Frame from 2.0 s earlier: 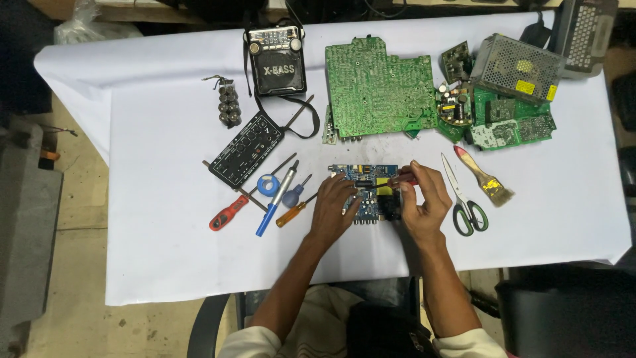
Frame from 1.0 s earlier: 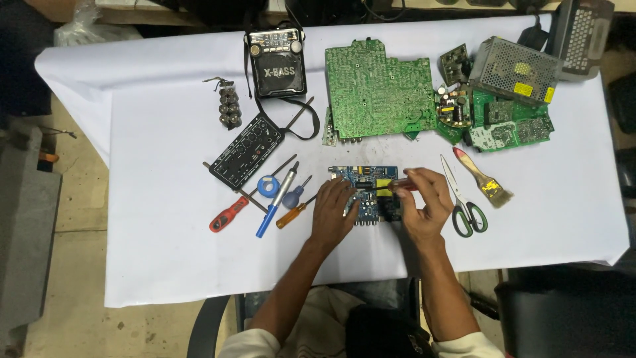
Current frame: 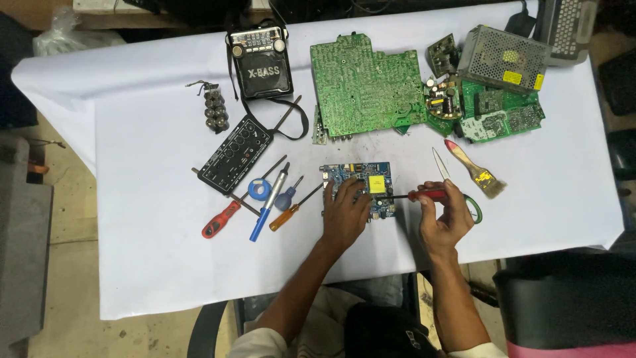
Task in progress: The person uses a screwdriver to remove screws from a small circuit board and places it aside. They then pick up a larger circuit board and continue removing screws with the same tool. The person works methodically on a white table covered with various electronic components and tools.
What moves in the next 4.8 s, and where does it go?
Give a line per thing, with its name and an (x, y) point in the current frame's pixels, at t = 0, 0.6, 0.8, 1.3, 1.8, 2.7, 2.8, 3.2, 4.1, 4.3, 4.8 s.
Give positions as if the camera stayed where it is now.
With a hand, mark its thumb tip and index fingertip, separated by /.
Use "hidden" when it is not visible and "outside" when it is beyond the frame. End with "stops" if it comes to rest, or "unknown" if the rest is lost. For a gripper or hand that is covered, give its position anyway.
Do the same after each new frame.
dark red-handled long screwdriver: (415, 196) (410, 195) (412, 194) (414, 195) (416, 203) (418, 205) (419, 206) (408, 199) (420, 194) (411, 180) (406, 180)
left hand: (369, 203)/(368, 198) (369, 199)/(367, 197) (369, 200)/(368, 197) (365, 203)/(367, 198) (369, 207)/(368, 198) (373, 208)/(370, 199) (370, 203)/(369, 195) (370, 201)/(369, 196) (372, 201)/(368, 199) (369, 192)/(365, 184) (369, 188)/(364, 177)
right hand: (425, 196)/(448, 180) (419, 194)/(427, 179) (421, 197)/(432, 180) (419, 196)/(448, 173) (426, 205)/(447, 190) (430, 206)/(444, 195) (430, 207)/(448, 192) (419, 201)/(430, 190) (429, 197)/(457, 176) (419, 182)/(441, 163) (412, 183)/(434, 164)

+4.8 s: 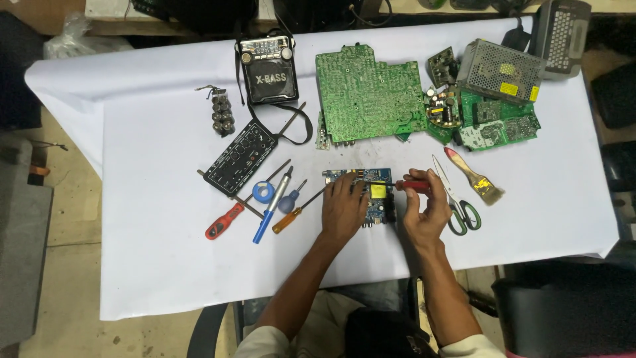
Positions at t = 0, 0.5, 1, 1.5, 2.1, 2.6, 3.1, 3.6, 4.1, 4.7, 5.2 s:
dark red-handled long screwdriver: (403, 185) (422, 183) (426, 184) (421, 184) (419, 185) (421, 189) (429, 189) (399, 186) (393, 182) stops
left hand: (367, 193)/(363, 183) (366, 193)/(362, 186) (365, 195)/(364, 188) (365, 192)/(364, 188) (365, 206)/(363, 190) (358, 213)/(347, 197) (351, 209)/(342, 193) (350, 209)/(345, 192) (348, 210)/(346, 195) (349, 210)/(344, 192) (349, 209)/(338, 187)
right hand: (409, 188)/(430, 170) (434, 184)/(454, 167) (438, 183)/(460, 167) (421, 184)/(442, 166) (445, 181)/(443, 159) (430, 185)/(442, 170) (436, 187)/(465, 173) (405, 184)/(424, 166) (403, 181)/(405, 162) (398, 179)/(398, 158) (392, 182)/(409, 158)

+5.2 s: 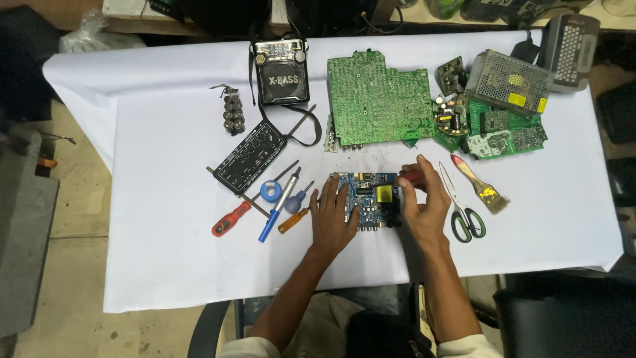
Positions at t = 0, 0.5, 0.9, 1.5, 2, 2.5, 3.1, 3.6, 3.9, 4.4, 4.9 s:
dark red-handled long screwdriver: (403, 180) (399, 179) (394, 177) (386, 183) (388, 180) (390, 178) (392, 177) (393, 180) (394, 179) (391, 186) (393, 198)
left hand: (357, 206)/(347, 185) (357, 207)/(352, 191) (357, 207)/(355, 190) (356, 207)/(350, 191) (357, 207)/(346, 183) (356, 205)/(346, 186) (356, 197)/(346, 181) (349, 182)/(349, 180) (350, 182)/(350, 180) (347, 200)/(349, 179) (352, 213)/(347, 197)
right hand: (403, 179)/(421, 155) (402, 179)/(418, 156) (403, 177)/(406, 156) (390, 182)/(394, 166) (405, 184)/(402, 158) (394, 178)/(407, 161) (392, 178)/(402, 159) (396, 180)/(405, 161) (397, 180)/(406, 160) (396, 187)/(405, 169) (397, 200)/(405, 182)

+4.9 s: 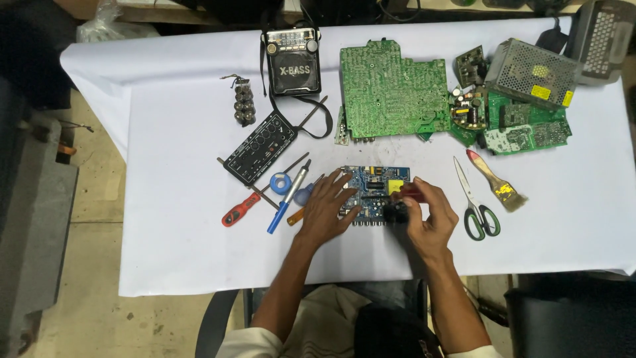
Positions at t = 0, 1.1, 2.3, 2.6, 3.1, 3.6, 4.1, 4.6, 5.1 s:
dark red-handled long screwdriver: (403, 195) (402, 201) (404, 203) (406, 203) (419, 208) (415, 205) (417, 202) (417, 199) (412, 200)
left hand: (361, 208)/(356, 192) (366, 222)/(358, 196) (374, 225)/(359, 194) (372, 222)/(367, 200) stops
right hand: (407, 196)/(416, 179) (412, 202)/(416, 182) (412, 205)/(418, 185) (408, 207)/(425, 182) (421, 210)/(435, 193) (418, 208)/(429, 192) (422, 203)/(436, 191) (426, 199)/(436, 178) (411, 203)/(425, 181)

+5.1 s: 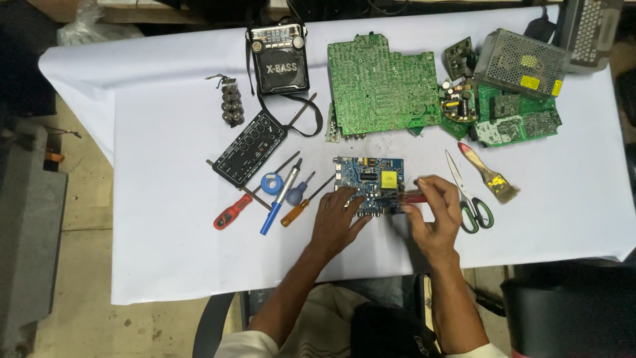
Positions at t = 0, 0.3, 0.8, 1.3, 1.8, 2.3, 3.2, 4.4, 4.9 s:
dark red-handled long screwdriver: (407, 198) (405, 202) (409, 198) (411, 198) (411, 200) (413, 200) (420, 200) (414, 188) (411, 184)
blue and silver desoldering pump: (281, 197) (281, 197) (281, 197) (276, 192) (278, 199) (291, 211) (347, 193) (360, 205) (363, 206)
left hand: (371, 217)/(363, 198) (371, 218)/(362, 200) (301, 200)/(296, 193) (284, 215)/(271, 204) (276, 221)/(262, 207) (297, 217)/(286, 204) (355, 194)/(350, 183) (364, 202)/(356, 193) (368, 203)/(362, 193)
right hand: (406, 201)/(420, 178) (411, 209)/(416, 185) (432, 197)/(436, 175) (433, 199)/(437, 177) (427, 200)/(433, 179) (426, 200)/(435, 179) (421, 201)/(453, 182) (412, 191)/(434, 176) (408, 187)/(429, 172)

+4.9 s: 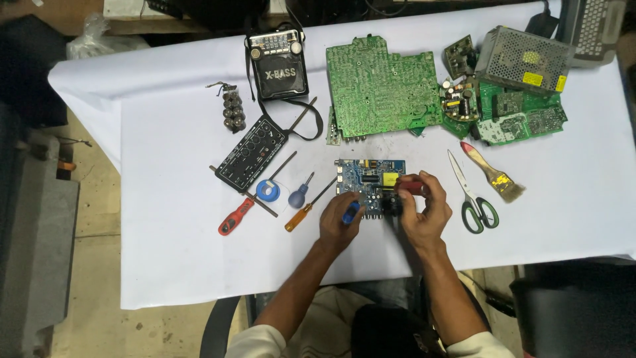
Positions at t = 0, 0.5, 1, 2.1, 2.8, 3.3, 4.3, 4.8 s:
blue and silver desoldering pump: (353, 210) (353, 204) (353, 204) (338, 198) (338, 196) (339, 198) (336, 199) (332, 203)
left hand: (364, 205)/(357, 196) (364, 203)/(356, 192) (364, 202)/(357, 191) (351, 192)/(345, 186) (350, 190)/(343, 183) (348, 189)/(343, 180) (349, 194)/(341, 186) (345, 195)/(337, 188)
right hand: (403, 189)/(422, 173) (403, 190)/(420, 170) (404, 184)/(422, 162) (403, 185)/(420, 165) (419, 184)/(432, 159) (422, 179)/(436, 154) (420, 182)/(431, 162) (422, 179)/(433, 160)

